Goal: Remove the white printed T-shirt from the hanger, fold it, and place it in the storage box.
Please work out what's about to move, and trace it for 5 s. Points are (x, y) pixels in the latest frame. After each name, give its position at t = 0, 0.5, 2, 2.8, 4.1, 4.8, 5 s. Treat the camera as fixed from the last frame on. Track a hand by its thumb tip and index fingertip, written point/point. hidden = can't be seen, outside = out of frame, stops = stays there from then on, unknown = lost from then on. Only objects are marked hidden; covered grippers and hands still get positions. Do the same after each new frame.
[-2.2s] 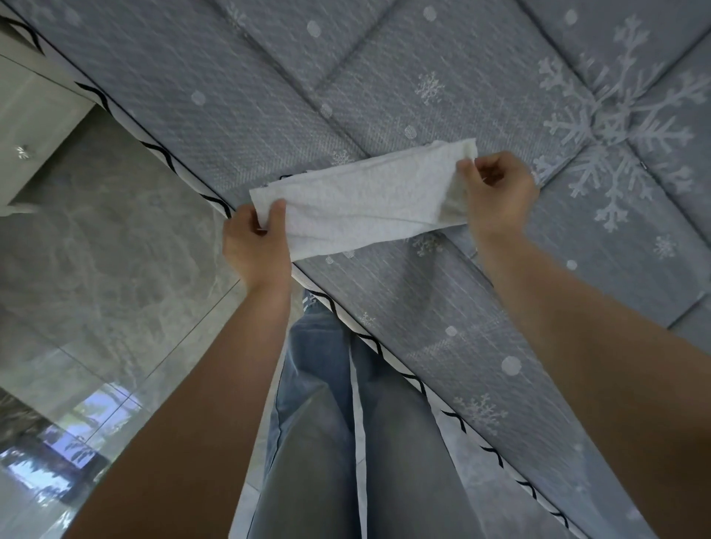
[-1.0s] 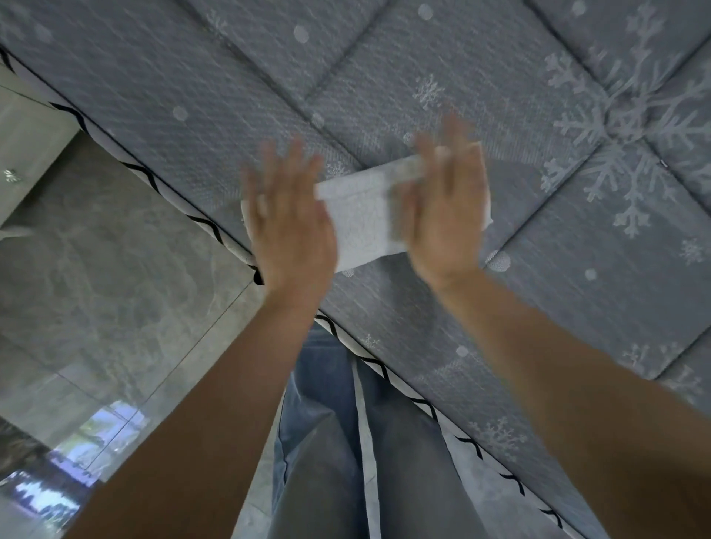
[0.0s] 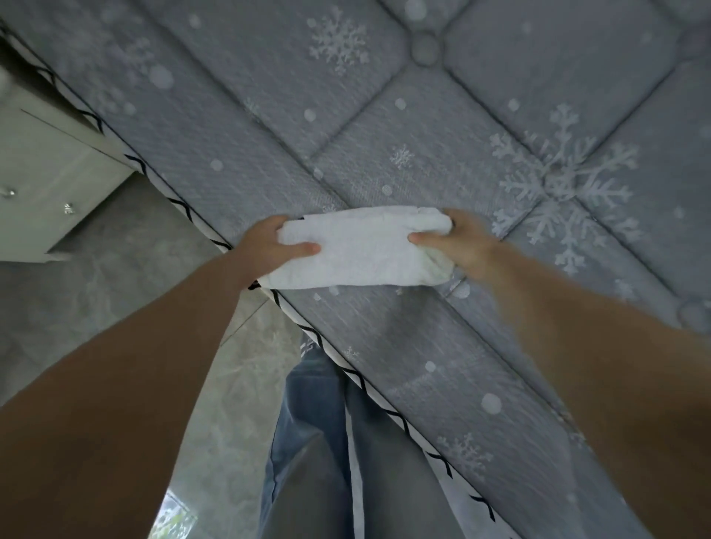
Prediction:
folded white T-shirt: (361, 248) (547, 166) hidden hidden outside outside outside
left hand: (324, 246)/(302, 229) (453, 105)/(390, 63) unknown
right hand: (406, 235)/(417, 224) (706, 183)/(700, 154) unknown

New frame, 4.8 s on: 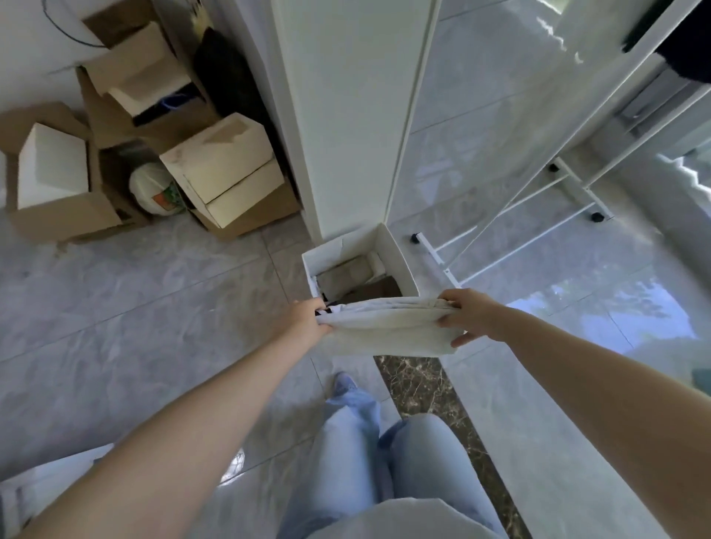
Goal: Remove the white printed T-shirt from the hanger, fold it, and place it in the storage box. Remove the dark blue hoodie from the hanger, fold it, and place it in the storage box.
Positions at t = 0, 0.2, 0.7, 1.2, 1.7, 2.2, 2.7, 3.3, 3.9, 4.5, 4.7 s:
folded white T-shirt: (387, 327) (380, 320) (380, 285) (366, 271) (361, 292) (364, 304) stops
left hand: (327, 325)/(324, 320) (331, 321)/(324, 317) (346, 296)/(340, 294) (336, 280)/(332, 278) (333, 302)/(329, 303) (339, 306)/(334, 307) (357, 322)/(349, 312) (356, 306)/(356, 307) (363, 272)/(371, 272) (386, 270)/(390, 270) (386, 272)/(387, 274)
right hand: (441, 325)/(432, 311) (431, 313)/(423, 299) (423, 266)/(415, 264) (397, 253)/(395, 253) (383, 267)/(381, 268) (387, 286)/(382, 280) (384, 297)/(377, 292) (379, 294)/(373, 294) (398, 263)/(383, 260) (413, 255)/(413, 246) (426, 251)/(426, 241)

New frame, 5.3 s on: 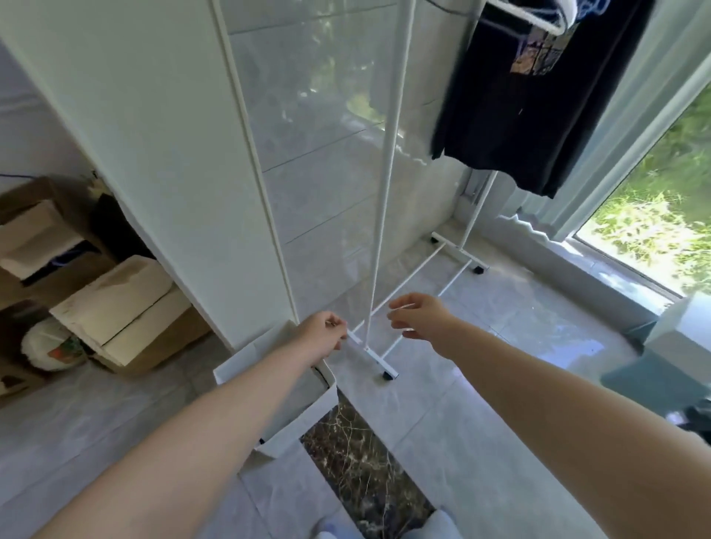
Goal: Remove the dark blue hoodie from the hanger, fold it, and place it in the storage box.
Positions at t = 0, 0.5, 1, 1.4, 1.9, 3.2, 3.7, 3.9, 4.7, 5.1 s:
dark blue hoodie: (533, 94) (533, 94) (533, 94) (533, 94) (533, 94) (533, 94) (533, 94) (530, 67) (528, 64) (541, 37)
left hand: (344, 325)/(344, 329) (504, 275)/(510, 274) (671, 228)/(672, 226) (665, 176)/(665, 177) (650, 138)/(654, 139) (621, 65)/(623, 67) (595, 47)/(600, 42) (593, 41)/(597, 37) (597, 33)/(601, 32) (602, 32)/(605, 32)
right hand: (389, 316)/(391, 311) (562, 287)/(571, 284) outside outside outside (682, 39)/(679, 37) outside outside outside outside

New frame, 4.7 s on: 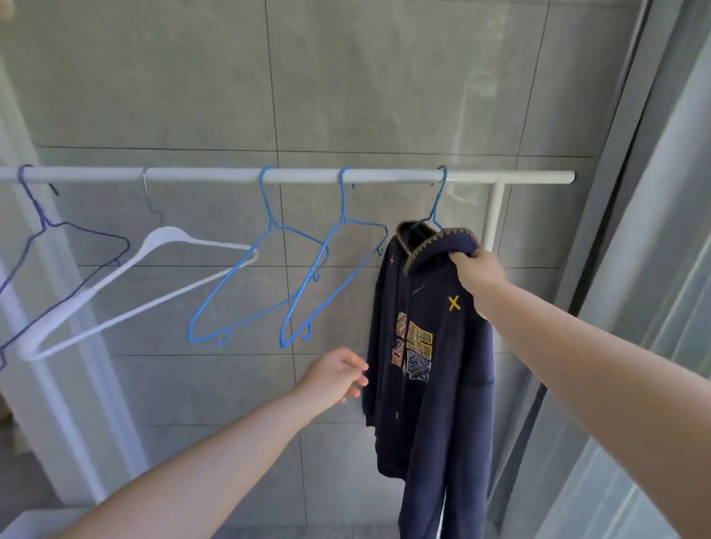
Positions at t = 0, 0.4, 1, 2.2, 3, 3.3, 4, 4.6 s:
dark blue hoodie: (431, 361) (436, 337) (479, 451) (360, 497) (358, 491) (365, 485) (352, 508) (311, 514)
blue wire hanger: (433, 217) (458, 180) (446, 296) (431, 346) (402, 352) (417, 349) (406, 334) (446, 341)
left hand: (354, 371)/(364, 372) (351, 372)/(362, 374) (386, 342)/(385, 324) (386, 359)/(367, 377) (398, 355)/(359, 365) (413, 353)/(374, 364) (398, 333)/(369, 351) (363, 348)/(343, 362)
right hand: (454, 248)/(453, 253) (476, 230)/(479, 246) (501, 317)/(504, 351) (441, 390)/(471, 364) (511, 437)/(509, 425) (521, 446)/(525, 427) (548, 379)/(565, 351) (469, 341)/(486, 384)

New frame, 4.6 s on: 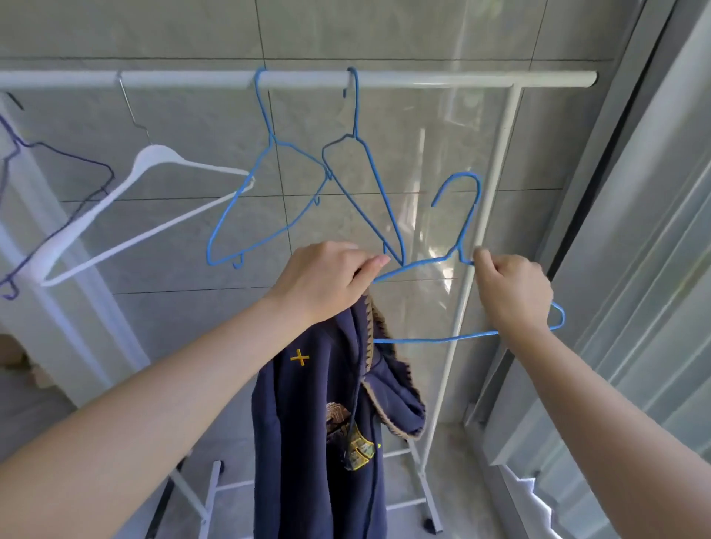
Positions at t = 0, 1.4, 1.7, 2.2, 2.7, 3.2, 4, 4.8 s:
dark blue hoodie: (328, 417) (319, 412) (339, 391) (361, 382) (341, 403) (322, 450) outside outside
blue wire hanger: (458, 252) (454, 138) (439, 104) (434, 135) (444, 135) (444, 135) hidden hidden
left hand: (381, 256)/(359, 275) (370, 257)/(332, 285) (378, 252)/(336, 277) (370, 247)/(332, 273) (354, 247)/(316, 272) (312, 256)/(277, 289) outside unknown
right hand: (483, 249)/(500, 286) (480, 183)/(472, 135) (448, 151)/(446, 112) (443, 164)/(438, 139) (434, 122)/(412, 90) (351, 373)/(375, 343) outside/(131, 519) outside

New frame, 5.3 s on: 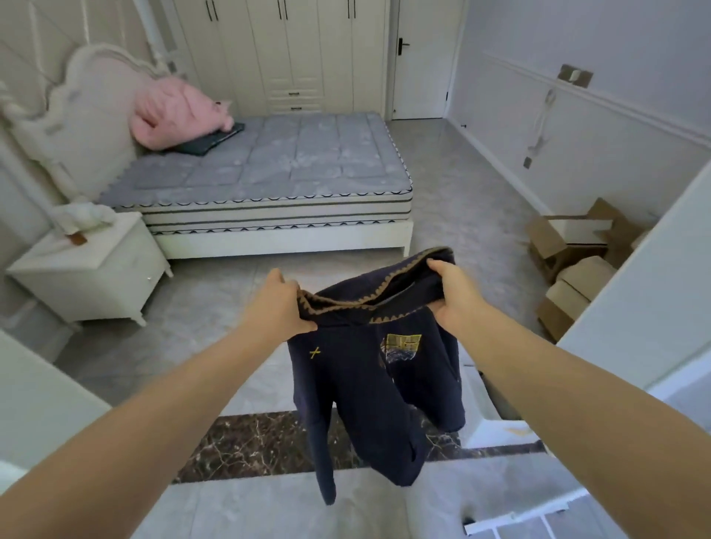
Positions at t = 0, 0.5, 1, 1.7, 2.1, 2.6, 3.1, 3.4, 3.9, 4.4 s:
dark blue hoodie: (378, 367) (344, 271) (289, 216) (290, 164) (283, 138) (256, 131) (262, 121) (277, 116) (278, 117) (274, 123)
left hand: (313, 326)/(296, 296) (283, 234)/(276, 236) (232, 171)/(235, 174) (258, 129)/(254, 143) (252, 119)/(249, 120) (230, 102)/(229, 101) (233, 94)/(235, 93) (241, 94)/(243, 93) (243, 98)/(246, 98) (243, 104)/(248, 105)
right hand: (423, 262)/(425, 263) (390, 197)/(393, 197) (319, 135)/(316, 135) (318, 93)/(323, 97) (296, 81)/(304, 90) (291, 102)/(289, 92) (292, 96)/(295, 102) (296, 91)/(299, 94) (295, 91)/(298, 93) (299, 99)/(300, 101)

